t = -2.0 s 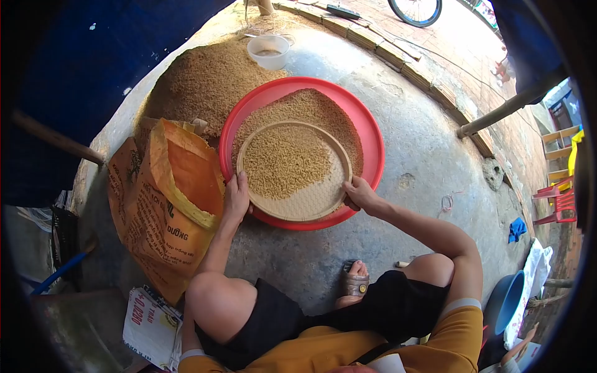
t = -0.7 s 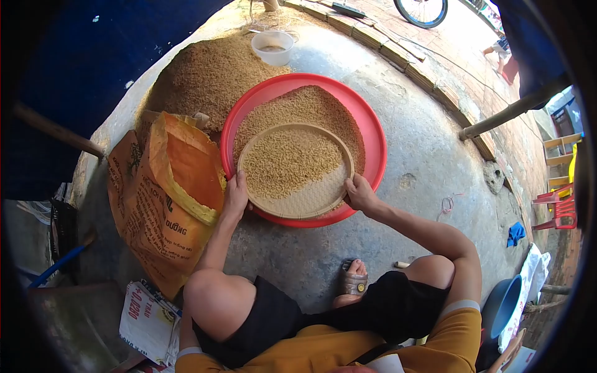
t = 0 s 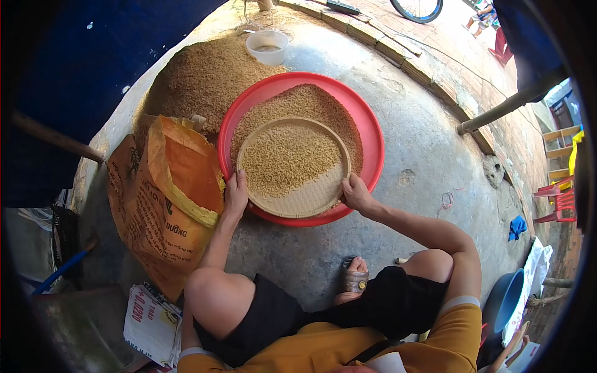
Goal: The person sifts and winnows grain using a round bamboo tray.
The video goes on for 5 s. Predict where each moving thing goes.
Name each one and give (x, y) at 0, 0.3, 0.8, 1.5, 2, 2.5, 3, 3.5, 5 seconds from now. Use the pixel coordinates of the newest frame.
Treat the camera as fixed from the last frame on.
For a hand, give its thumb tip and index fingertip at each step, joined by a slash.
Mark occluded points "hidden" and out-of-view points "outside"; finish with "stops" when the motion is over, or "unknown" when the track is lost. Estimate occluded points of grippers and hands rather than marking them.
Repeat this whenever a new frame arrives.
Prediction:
round bamboo tray: (294, 168) (287, 158) (287, 141) (287, 147) (284, 132) (287, 139) (289, 149) (292, 159) (288, 148)
left hand: (241, 170)/(245, 170) (234, 162)/(244, 165) (226, 159)/(232, 153) (227, 158)/(232, 154) (217, 153)/(225, 142) (223, 157)/(230, 154) (226, 159)/(234, 159) (231, 164)/(238, 163) (229, 156)/(236, 152)
right hand: (342, 178)/(340, 183) (334, 166)/(335, 175) (346, 160)/(345, 162) (343, 158)/(342, 162) (346, 156)/(344, 155) (348, 160)/(344, 159) (346, 163)/(342, 167) (345, 168)/(342, 173) (345, 156)/(340, 160)

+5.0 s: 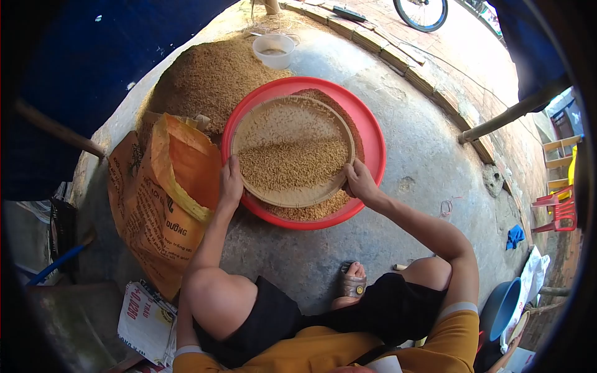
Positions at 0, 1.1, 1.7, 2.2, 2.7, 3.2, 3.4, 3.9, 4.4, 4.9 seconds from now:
round bamboo tray: (292, 151) (295, 163) (295, 168) (296, 167) (294, 152) (293, 133) (298, 171) (297, 167) (290, 135) (292, 133)
left hand: (233, 156)/(240, 153) (236, 158)/(245, 159) (242, 165)/(250, 170) (239, 167)/(246, 170) (232, 156)/(237, 153) (225, 156)/(233, 155) (243, 171)/(251, 173) (238, 164)/(245, 165) (223, 149)/(233, 148) (225, 152)/(235, 154)
right hand: (347, 162)/(342, 165) (346, 176)/(342, 185) (345, 179)/(341, 188) (349, 173)/(344, 175) (347, 169)/(346, 171) (354, 163)/(352, 159) (349, 182)/(343, 182) (347, 175)/(341, 177) (349, 158)/(344, 157) (355, 162)/(349, 165)

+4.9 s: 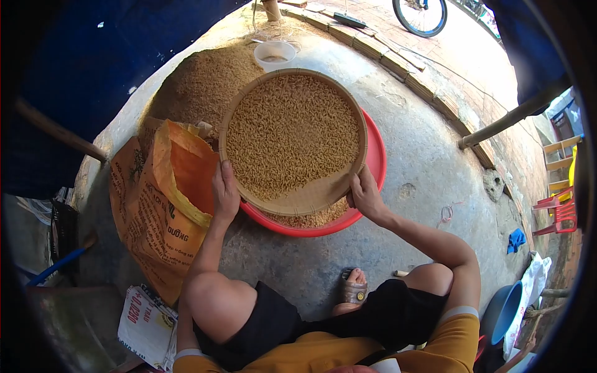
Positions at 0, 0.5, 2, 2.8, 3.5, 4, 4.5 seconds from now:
round bamboo tray: (293, 142) (296, 167) (295, 180) (242, 149) (152, 170) (129, 179) (267, 85)
orange woven sack: (168, 203) (168, 203) (168, 203) (153, 215) (139, 226) (139, 228) (155, 209)
left hand: (227, 160)/(237, 162) (236, 169)/(244, 168) (235, 175)/(247, 179) (169, 207)/(149, 189) (137, 232)/(120, 213) (124, 231)/(107, 216) (132, 219)/(115, 203)
right hand: (356, 170)/(349, 173) (351, 180)/(345, 186) (343, 191)/(346, 197) (291, 151)/(290, 156) (174, 192)/(180, 176) (170, 195)/(165, 173) (303, 97)/(303, 100)

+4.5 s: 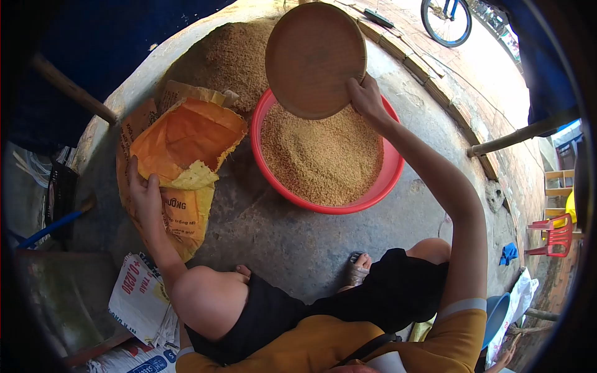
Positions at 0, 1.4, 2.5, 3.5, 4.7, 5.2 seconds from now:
round bamboo tray: (315, 61) (343, 96) (345, 125) (333, 119) (334, 110) (334, 113)
orange woven sack: (175, 168) (201, 159) stops
left hand: (151, 174)/(133, 156) (304, 193)/(287, 147) (305, 190)/(286, 146) (276, 130)/(275, 119) (268, 122)/(269, 108) (274, 121)/(276, 109)
right hand: (350, 78)/(346, 82) (374, 98)/(372, 97) (380, 144)/(380, 153) (379, 149)/(380, 150) (386, 143)/(382, 139) (384, 146)/(381, 144)

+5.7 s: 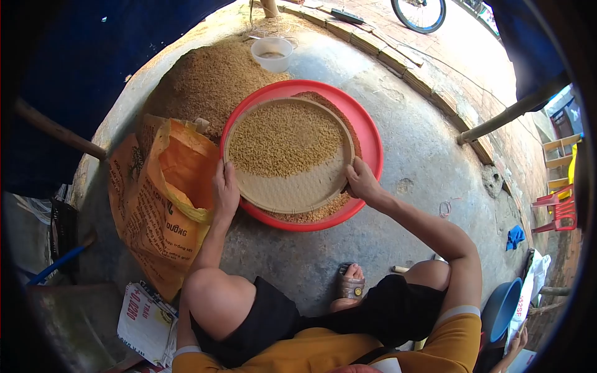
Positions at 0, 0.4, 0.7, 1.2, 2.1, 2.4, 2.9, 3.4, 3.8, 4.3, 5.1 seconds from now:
round bamboo tray: (289, 155) (290, 168) (284, 130) (287, 146) (291, 174) (281, 127) (284, 150) (290, 167) (289, 166) (287, 150) (293, 174)
left hand: (231, 164)/(234, 158) (238, 172)/(237, 167) (223, 151)/(225, 142) (232, 161)/(233, 154) (242, 180)/(244, 175) (218, 152)/(223, 141) (226, 160)/(229, 153) (239, 175)/(241, 170) (237, 170)/(238, 163) (232, 162)/(234, 154) (240, 178)/(240, 177)
right hand: (344, 169)/(341, 172) (340, 173)/(337, 175) (349, 154)/(345, 148) (347, 162)/(342, 160) (339, 180)/(340, 189) (343, 155)/(345, 156) (343, 160)/(341, 164) (341, 174)/(339, 177) (340, 171)/(337, 177) (341, 164)/(338, 167) (342, 177)/(339, 180)

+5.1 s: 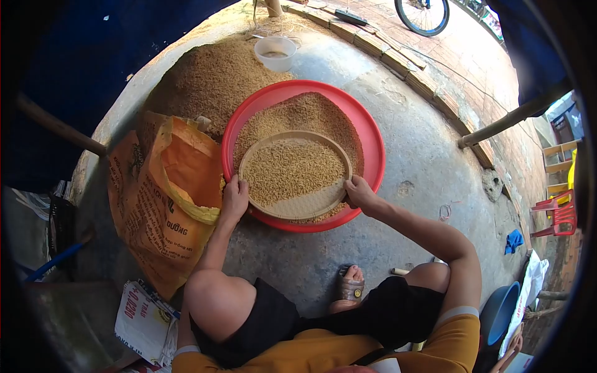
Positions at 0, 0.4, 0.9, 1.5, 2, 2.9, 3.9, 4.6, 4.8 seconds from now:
round bamboo tray: (296, 175) (293, 154) (290, 138) (297, 162) (290, 164) (297, 172) (287, 162) (283, 131) (246, 133)
orange woven sack: (166, 198) (166, 198) (166, 198) (166, 198) (166, 198) (166, 198) (166, 198) (155, 205) (152, 209)
left hand: (241, 177)/(242, 176) (238, 163)/(239, 157) (232, 155)/(230, 145) (242, 165)/(243, 160) (234, 165)/(236, 158) (252, 167)/(256, 167) (235, 175)/(237, 170) (170, 184)/(159, 171) (168, 192)/(155, 174)
right hand: (345, 179)/(341, 181) (348, 167)/(345, 168) (349, 160)/(348, 155) (349, 172)/(345, 176) (339, 176)/(336, 179) (342, 186)/(340, 194) (340, 171)/(337, 173) (332, 141)/(329, 146) (296, 133)/(294, 136)

